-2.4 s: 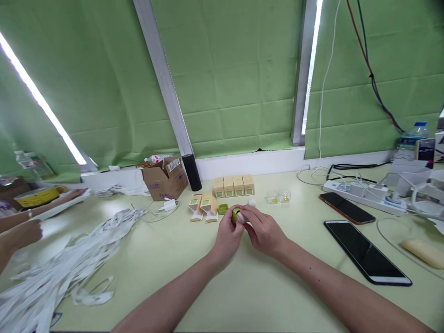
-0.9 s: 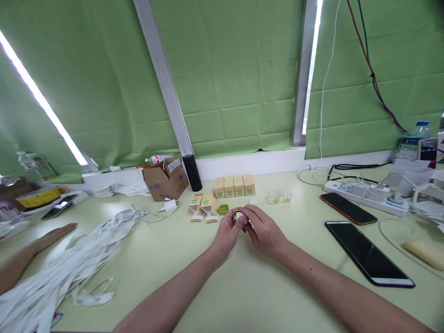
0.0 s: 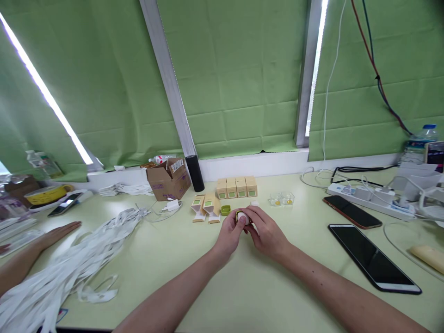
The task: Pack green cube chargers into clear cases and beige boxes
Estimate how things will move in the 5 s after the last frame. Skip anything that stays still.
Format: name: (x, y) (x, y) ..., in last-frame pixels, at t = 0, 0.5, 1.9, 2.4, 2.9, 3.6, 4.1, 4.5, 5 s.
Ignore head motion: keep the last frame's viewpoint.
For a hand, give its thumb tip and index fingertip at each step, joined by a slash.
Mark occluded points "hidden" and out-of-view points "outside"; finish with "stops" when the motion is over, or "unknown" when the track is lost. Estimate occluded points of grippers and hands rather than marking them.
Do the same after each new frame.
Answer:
green cube charger with white base: (241, 217) (245, 211) (246, 212) (244, 220) (236, 211) (231, 208) (227, 207) stops
clear plastic case: (275, 201) (275, 201) (275, 201) (275, 201) (275, 201) (274, 199) (241, 223) (245, 223) (253, 210)
left hand: (246, 216)/(249, 213) (240, 214)/(241, 204) (240, 217)/(237, 205) (245, 227)/(249, 212) (234, 212)/(238, 210) (225, 208)/(228, 209) (222, 206)/(224, 208) stops
right hand: (250, 224)/(239, 211) (249, 219)/(251, 204) (251, 214)/(246, 211) (252, 214)/(244, 224) (254, 212)/(252, 217) (277, 213)/(270, 206) (255, 232)/(243, 232) (245, 231)/(249, 213) (258, 211)/(251, 209)

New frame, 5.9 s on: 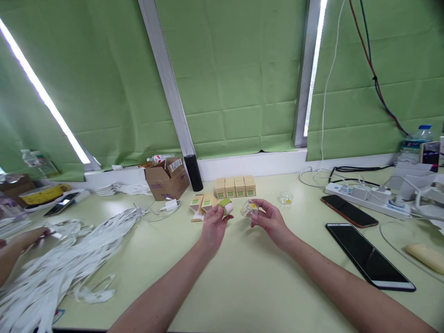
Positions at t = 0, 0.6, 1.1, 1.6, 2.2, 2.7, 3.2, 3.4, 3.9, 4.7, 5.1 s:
green cube charger with white base: (226, 206) (229, 206) (232, 207) (236, 211) (239, 214) (241, 216) (244, 211) stops
clear plastic case: (250, 209) (248, 216) (245, 222) (242, 224) (243, 222) (244, 221) (245, 216) (245, 216) (243, 215) (245, 214) (247, 212)
left hand: (222, 207)/(223, 212) (227, 209)/(226, 203) (229, 211)/(227, 200) (234, 215)/(233, 203) (237, 219)/(238, 207) (237, 220)/(239, 206) (241, 216)/(237, 208) (242, 217)/(238, 208) (240, 216)/(238, 208) (242, 216)/(237, 209) (239, 214)/(238, 208)
right hand: (252, 216)/(250, 204) (247, 226)/(245, 207) (244, 229)/(243, 211) (243, 227)/(243, 214) (244, 225)/(243, 212) (245, 224)/(243, 211) (245, 218)/(247, 206) (245, 220)/(246, 207) (244, 223)/(245, 207) (243, 227)/(243, 204) (244, 221)/(245, 202)

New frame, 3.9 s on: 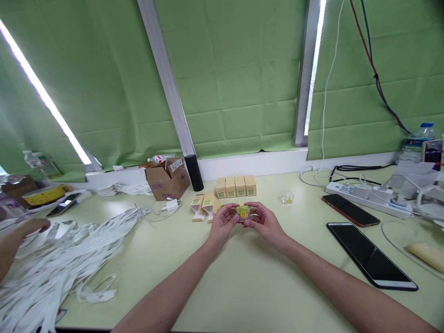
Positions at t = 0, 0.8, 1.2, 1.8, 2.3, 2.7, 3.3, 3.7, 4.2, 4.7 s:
green cube charger with white base: (243, 211) (243, 211) (244, 212) (256, 201) (248, 208) (244, 213) (241, 220) stops
clear plastic case: (243, 215) (245, 213) (248, 212) (259, 207) (250, 213) (246, 219) (242, 227) stops
left hand: (241, 216)/(238, 208) (243, 216)/(238, 209) (239, 213)/(239, 207) (235, 212)/(236, 210) (242, 215)/(240, 210) (250, 223)/(241, 209) (240, 230)/(238, 215) (241, 232)/(239, 216) (219, 214)/(220, 209) (219, 216)/(217, 217)
right hand: (244, 223)/(245, 207) (244, 227)/(244, 204) (244, 220)/(245, 202) (264, 204)/(257, 200) (252, 217)/(252, 201) (245, 226)/(247, 204) (263, 223)/(253, 211) stops

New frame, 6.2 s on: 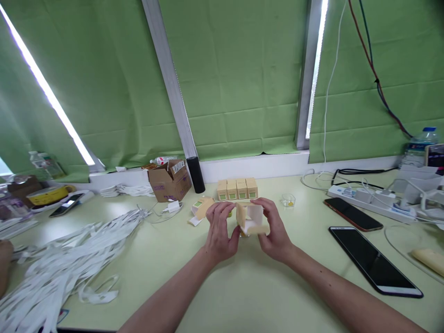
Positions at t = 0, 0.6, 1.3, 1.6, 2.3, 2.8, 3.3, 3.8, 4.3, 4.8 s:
beige cardboard box: (250, 218) (243, 220) (243, 212) (241, 212) (242, 211) (243, 212) (246, 212) (244, 210) stops
left hand: (237, 226)/(236, 208) (237, 224)/(238, 216) (237, 215)/(229, 203) unknown
right hand: (255, 223)/(254, 205) (256, 229)/(246, 219) (252, 221)/(251, 205) (250, 225)/(244, 213) (251, 220)/(246, 207) (251, 216)/(247, 207) (254, 213)/(250, 204) (252, 218)/(247, 206) (250, 223)/(245, 209) (248, 225)/(244, 210)

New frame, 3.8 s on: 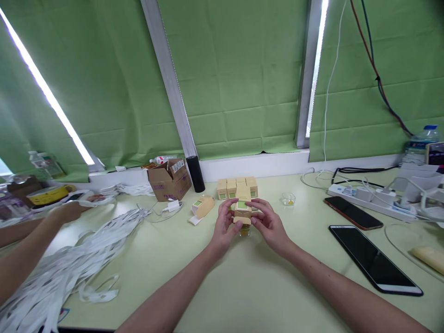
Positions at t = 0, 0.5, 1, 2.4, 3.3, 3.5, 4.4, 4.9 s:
green cube charger with white base: (245, 228) (245, 228) (245, 228) (245, 228) (245, 228) (241, 224) (258, 215) (256, 216)
clear plastic case: (245, 233) (245, 233) (245, 233) (245, 233) (245, 233) (242, 232) (258, 221) (257, 222)
beige cardboard box: (243, 209) (241, 208) (240, 208) (242, 203) (228, 199) (222, 199) (244, 223) (244, 223)
left hand: (242, 222)/(238, 202) (241, 218)/(235, 204) (240, 217)/(234, 205) (236, 217)/(238, 202) (233, 210)/(220, 198) (225, 205)/(218, 198) (240, 229)/(238, 214) (240, 217)/(242, 215)
right hand: (251, 217)/(247, 205) (250, 222)/(245, 208) (247, 224)/(244, 209) (251, 218)/(245, 206) (245, 243)/(235, 240) (247, 233)/(238, 225) (261, 222)/(257, 209) (261, 222)/(256, 211)

